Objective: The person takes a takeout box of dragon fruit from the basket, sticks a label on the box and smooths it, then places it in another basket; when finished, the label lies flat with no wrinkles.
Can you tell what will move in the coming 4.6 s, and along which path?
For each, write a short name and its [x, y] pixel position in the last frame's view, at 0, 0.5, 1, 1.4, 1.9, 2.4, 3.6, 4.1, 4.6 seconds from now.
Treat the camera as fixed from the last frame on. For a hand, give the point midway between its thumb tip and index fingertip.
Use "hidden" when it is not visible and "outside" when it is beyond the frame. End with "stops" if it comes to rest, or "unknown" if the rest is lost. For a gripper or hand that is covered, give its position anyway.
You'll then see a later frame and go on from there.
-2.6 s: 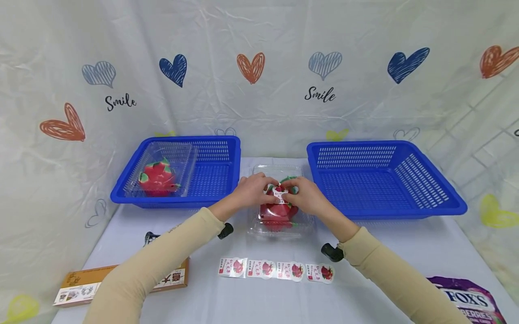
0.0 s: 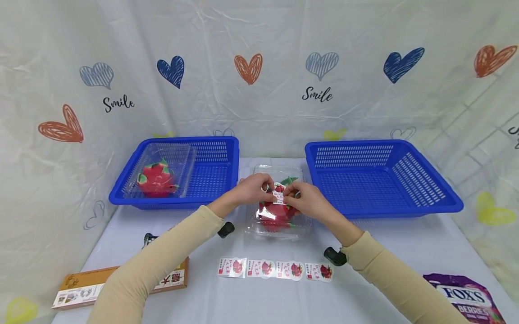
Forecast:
clear plastic box with dragon fruit: [277, 205] [277, 205] [277, 205] [277, 205] [277, 205] [274, 204] [271, 204] [283, 212] [331, 172]
dragon fruit label sticker: [278, 193] [279, 195] [278, 194] [279, 194] [275, 193] [277, 195] [275, 196] [286, 201] [339, 157]
left hand: [282, 196] [283, 193] [282, 195] [283, 192] [279, 192] [277, 194] [260, 161] [252, 152] [273, 164]
right hand: [291, 199] [292, 196] [291, 197] [295, 191] [305, 204] [300, 207] [301, 205] [317, 206] [373, 169]

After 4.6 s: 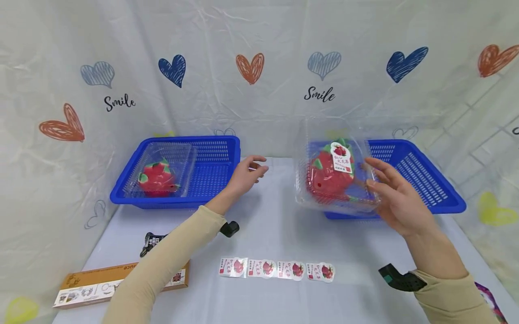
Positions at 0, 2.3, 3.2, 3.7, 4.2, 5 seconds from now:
clear plastic box with dragon fruit: [333, 172] [398, 177] [394, 180] stops
dragon fruit label sticker: [341, 157] [400, 170] [398, 171] stops
left hand: [274, 164] [335, 192] [336, 192] [335, 192] [335, 192] [315, 191]
right hand: [375, 169] [434, 165] [440, 175] unknown

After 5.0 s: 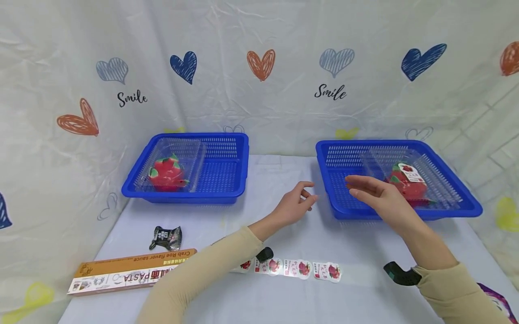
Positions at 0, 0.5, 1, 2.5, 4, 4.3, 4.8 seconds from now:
clear plastic box with dragon fruit: [170, 169] [170, 169] [170, 169] [170, 169] [202, 169] stops
left hand: [324, 191] [307, 206] [265, 206] [162, 163] [194, 166] [195, 165] [194, 160]
right hand: [357, 184] [333, 195] [301, 190] [248, 178] stops

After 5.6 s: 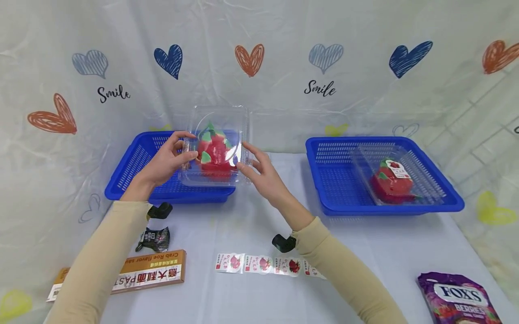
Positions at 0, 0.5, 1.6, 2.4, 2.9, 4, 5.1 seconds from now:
clear plastic box with dragon fruit: [216, 149] [243, 154] [273, 188] [275, 193] [275, 200] stops
left hand: [201, 145] [228, 150] [260, 188] [263, 204] stops
right hand: [248, 153] [277, 157] [306, 189] [305, 200] [303, 206] unknown

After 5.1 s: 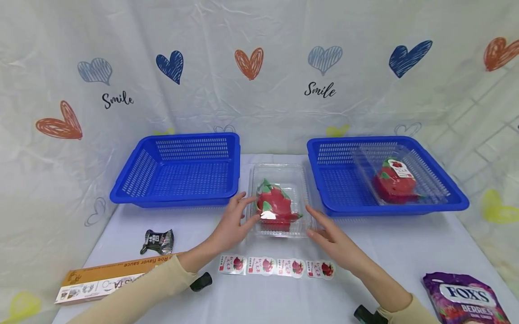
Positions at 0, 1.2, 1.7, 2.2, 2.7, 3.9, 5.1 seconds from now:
left hand: [266, 208] [266, 202] [266, 202] [285, 248] [315, 274] [319, 272] [320, 269]
right hand: [314, 219] [333, 251] [333, 269] [334, 272] [338, 269] stops

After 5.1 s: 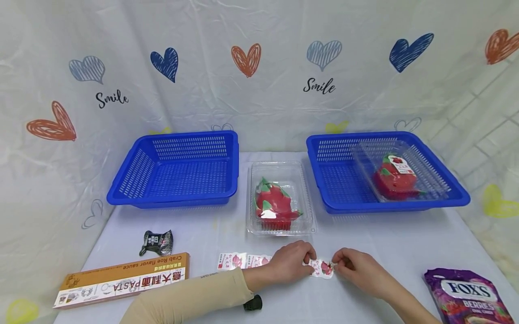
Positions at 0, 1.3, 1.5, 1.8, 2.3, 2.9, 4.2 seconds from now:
dragon fruit label sticker: [322, 268] [322, 269] [322, 268] [326, 265] [327, 269] [327, 259] [305, 203]
left hand: [321, 267] [321, 268] [321, 269] [322, 270] [328, 267] [332, 253] [308, 201]
right hand: [341, 267] [338, 269] [339, 268] [342, 265] [340, 266] [338, 244] [318, 202]

